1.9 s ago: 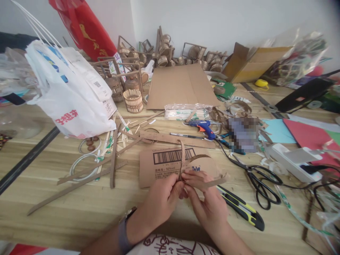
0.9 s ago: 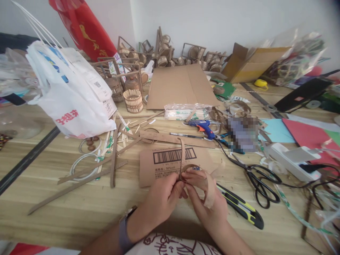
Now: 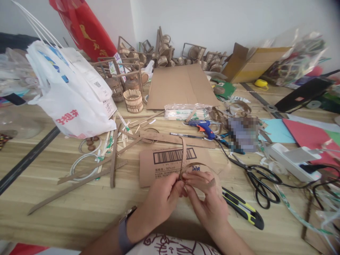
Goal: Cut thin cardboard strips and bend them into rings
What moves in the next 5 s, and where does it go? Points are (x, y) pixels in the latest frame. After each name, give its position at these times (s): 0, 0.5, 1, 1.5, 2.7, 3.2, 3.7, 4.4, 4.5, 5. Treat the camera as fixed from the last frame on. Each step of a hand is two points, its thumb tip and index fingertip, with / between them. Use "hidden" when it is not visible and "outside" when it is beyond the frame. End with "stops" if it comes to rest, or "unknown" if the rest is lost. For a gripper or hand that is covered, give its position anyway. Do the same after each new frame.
yellow and black utility knife: (237, 204) (237, 204) (237, 204) (237, 204) (237, 204) (237, 204) (237, 204) (237, 204) (237, 204) (226, 193)
thin cardboard strip: (184, 156) (182, 163) (183, 157) (179, 162) (186, 159) (142, 134) (128, 143) stops
curled thin cardboard paper layer: (207, 184) (211, 180) (209, 181) (209, 182) (212, 166) (228, 170) (259, 150) outside outside hidden
left hand: (182, 180)/(182, 192) (185, 185)/(186, 199) (183, 181)/(184, 192) (182, 181)/(181, 193) (182, 178)/(181, 194) (131, 153)/(134, 150) (158, 166)/(157, 156) (159, 170)/(159, 149) (160, 170)/(160, 148) (161, 164)/(159, 150)
right hand: (189, 182)/(184, 182) (194, 181)/(191, 183) (190, 182)/(187, 182) (189, 183)/(185, 184) (209, 166)/(207, 171) (213, 171)/(212, 174) (258, 166)/(256, 163) outside outside (219, 200)/(216, 184)

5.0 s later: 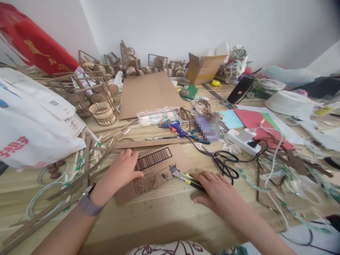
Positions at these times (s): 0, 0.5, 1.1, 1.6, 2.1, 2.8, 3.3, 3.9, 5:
cardboard piece with barcode: (153, 171) (172, 174) (167, 182) (166, 175) (167, 169) stops
yellow and black utility knife: (193, 182) (224, 195) (182, 155) (163, 143) (175, 162) (169, 150) stops
wide cardboard strip: (152, 143) (152, 143) (152, 143) (150, 146) (153, 168) (164, 170) (160, 172) (162, 180) (163, 183)
black and clear pen: (160, 138) (160, 138) (160, 138) (160, 138) (160, 138) (161, 138) (204, 161) (206, 184) (208, 189)
left hand: (140, 172)/(137, 158) (135, 187)/(141, 190) (147, 211)/(145, 182) (149, 204)/(145, 176) (135, 182)/(130, 176) (149, 187)/(150, 177) (134, 183)/(141, 172) (127, 187)/(136, 184) (121, 195)/(133, 189)
right hand: (196, 190)/(191, 177) (227, 201)/(225, 186) (182, 158)/(183, 156) (167, 150)/(166, 145) (181, 170)/(180, 164) (168, 137)/(167, 140) (188, 149)/(188, 148) (197, 178)/(195, 173) (201, 181)/(196, 177)

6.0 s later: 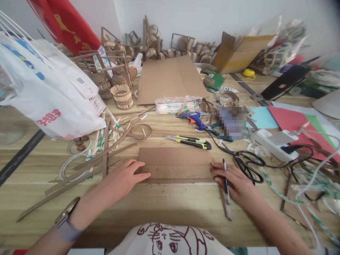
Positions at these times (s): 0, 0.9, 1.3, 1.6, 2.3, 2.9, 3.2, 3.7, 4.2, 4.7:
wide cardboard strip: (176, 172) (178, 175) (178, 175) (178, 175) (188, 174) (191, 173) (191, 173) (182, 176) (179, 177) (179, 177)
black and clear pen: (226, 188) (226, 189) (240, 207) (217, 202) (217, 189) (218, 190) (218, 190) (218, 191) (226, 204) (218, 200)
left hand: (129, 177)/(148, 176) (164, 170)/(192, 176) (165, 172)/(194, 175) (166, 172)/(195, 174) (173, 170)/(185, 174) (173, 171)/(186, 174) (172, 172)/(186, 175) (175, 165)/(191, 174) (176, 166)/(199, 174) (185, 167)/(201, 174)
right hand: (217, 177)/(212, 175) (217, 177)/(211, 175) (211, 187)/(201, 186) (192, 188)/(189, 191) (202, 177)/(201, 169) (202, 177)/(201, 170) (203, 176)/(201, 171) (204, 177)/(203, 169) (198, 186)/(191, 185) (192, 185)/(188, 187)

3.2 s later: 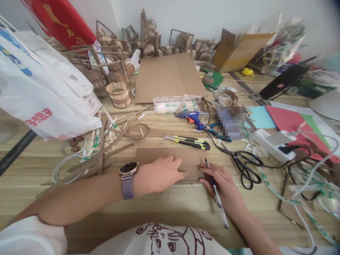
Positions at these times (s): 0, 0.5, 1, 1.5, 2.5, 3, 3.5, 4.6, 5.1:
wide cardboard strip: (189, 174) (180, 177) (177, 178) (177, 178) (176, 178) (175, 176) stops
black and clear pen: (216, 192) (218, 192) (226, 207) (218, 203) (231, 201) (223, 206) (212, 194) (204, 190) (199, 210)
left hand: (170, 174)/(184, 176) (173, 166)/(189, 175) (174, 167)/(197, 175) (183, 168)/(200, 175) (163, 166)/(185, 177) (154, 166)/(173, 177) unknown
right hand: (201, 177)/(200, 171) (202, 178)/(201, 170) (196, 188)/(189, 186) (190, 186)/(186, 189) (217, 178)/(207, 175) (194, 185)/(184, 178) (190, 176)/(184, 172) (189, 177)/(187, 174) (170, 195)/(160, 192)

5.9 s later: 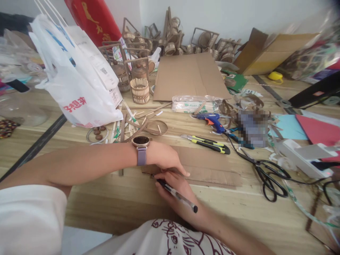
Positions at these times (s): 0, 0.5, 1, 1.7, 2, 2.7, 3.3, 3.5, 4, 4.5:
yellow and black utility knife: (208, 144) (208, 144) (208, 144) (208, 144) (208, 144) (202, 142) (207, 139) (225, 133) (223, 136) (231, 141)
wide cardboard strip: (192, 176) (192, 176) (192, 176) (192, 176) (192, 176) (191, 174) (189, 162) (189, 154) stops
black and clear pen: (176, 194) (186, 196) (278, 215) (205, 199) (258, 206) (178, 137) stops
right hand: (158, 182)/(153, 180) (167, 183)/(162, 183) (237, 192)/(233, 194) (183, 185)/(178, 185) (220, 185)/(217, 186) (204, 142)/(206, 140) (210, 143)/(211, 135) (221, 141)/(226, 134) (219, 141)/(219, 138) (226, 139)/(226, 138)

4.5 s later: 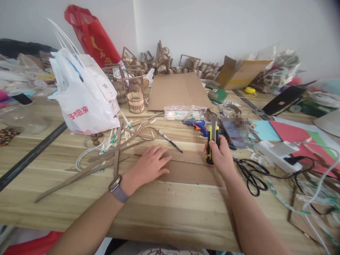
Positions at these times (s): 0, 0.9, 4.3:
yellow and black utility knife: (212, 140) (203, 147) (191, 173)
wide cardboard strip: (181, 157) (181, 144) (181, 144)
left hand: (167, 171)/(170, 158) (165, 170)/(169, 157) (178, 156)/(180, 143)
right hand: (209, 139)/(210, 139) (201, 147)/(199, 142) (206, 173)/(195, 175)

